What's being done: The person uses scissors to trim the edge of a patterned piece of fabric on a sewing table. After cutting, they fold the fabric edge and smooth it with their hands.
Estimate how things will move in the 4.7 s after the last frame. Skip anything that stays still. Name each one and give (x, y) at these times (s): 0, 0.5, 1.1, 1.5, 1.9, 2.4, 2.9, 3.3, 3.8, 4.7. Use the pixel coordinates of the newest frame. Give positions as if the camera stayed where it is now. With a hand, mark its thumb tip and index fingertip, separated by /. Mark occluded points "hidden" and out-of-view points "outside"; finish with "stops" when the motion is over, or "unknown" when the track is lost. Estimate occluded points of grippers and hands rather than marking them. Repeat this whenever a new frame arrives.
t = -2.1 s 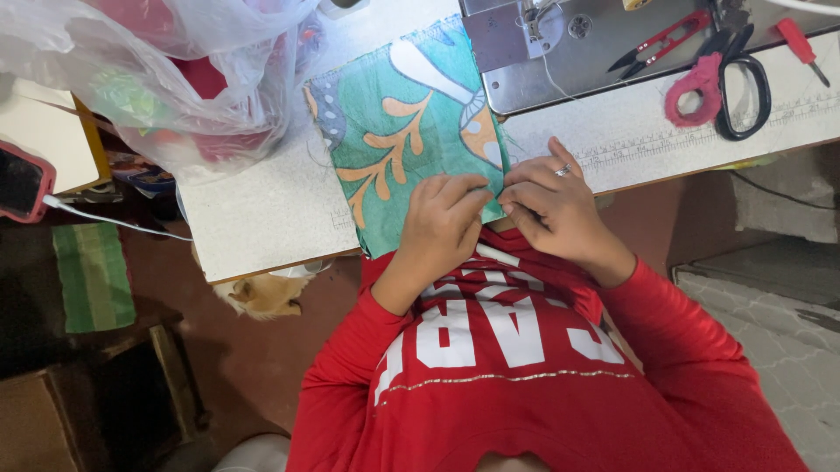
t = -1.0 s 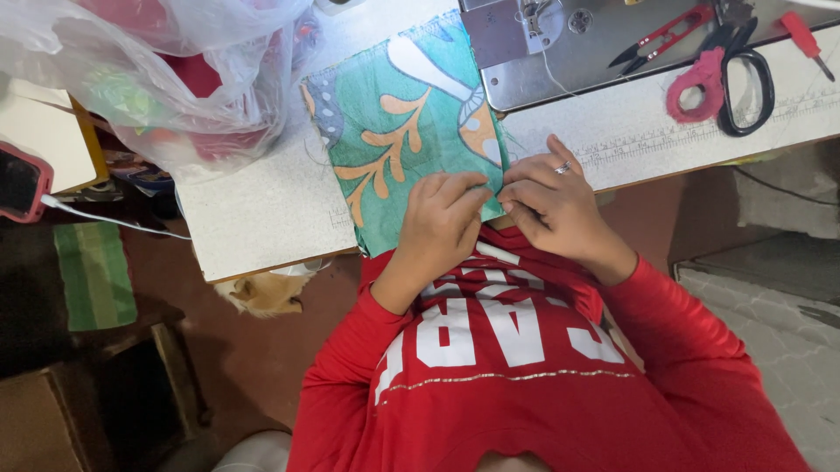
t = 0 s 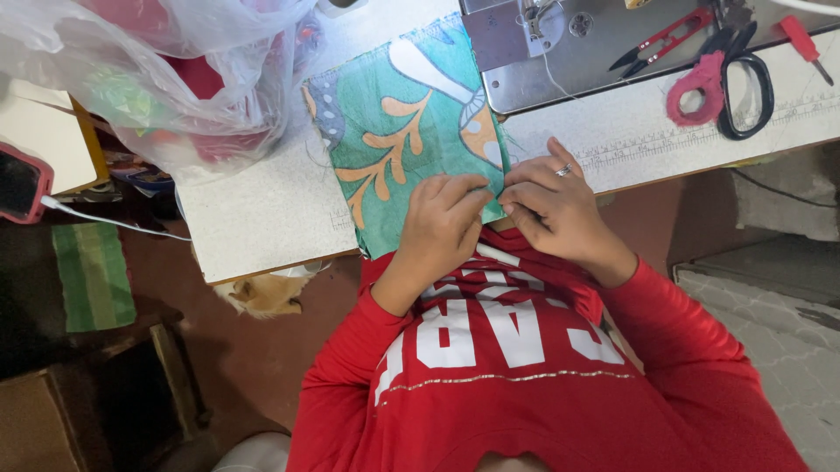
left hand: (475, 208)/(489, 199) (475, 208)/(489, 199) (474, 209)/(489, 198) (475, 209)/(489, 198) (474, 208)/(489, 197) (477, 207)/(491, 196) (477, 206)/(492, 195) (478, 208)/(491, 196) (492, 215)/(500, 202) (495, 221)/(501, 198)

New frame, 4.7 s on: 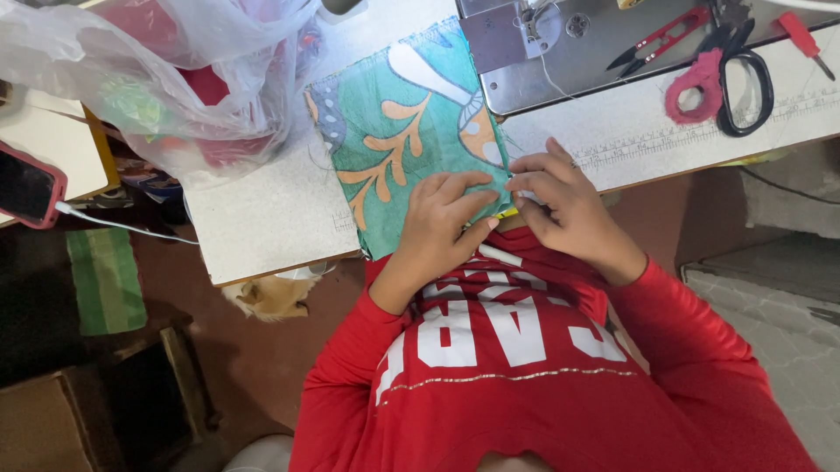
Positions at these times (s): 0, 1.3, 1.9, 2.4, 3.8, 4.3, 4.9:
left hand: (495, 221)/(500, 198) (434, 189)/(435, 164) (468, 201)/(479, 193) (491, 220)/(488, 197) (485, 211)/(481, 201) (489, 212)/(481, 202) (481, 204)/(478, 201)
right hand: (515, 196)/(508, 188) (509, 201)/(505, 197) (509, 200)/(501, 187) (512, 194)/(501, 188) (512, 214)/(502, 198) (502, 200)/(506, 197) (503, 198)/(506, 193)

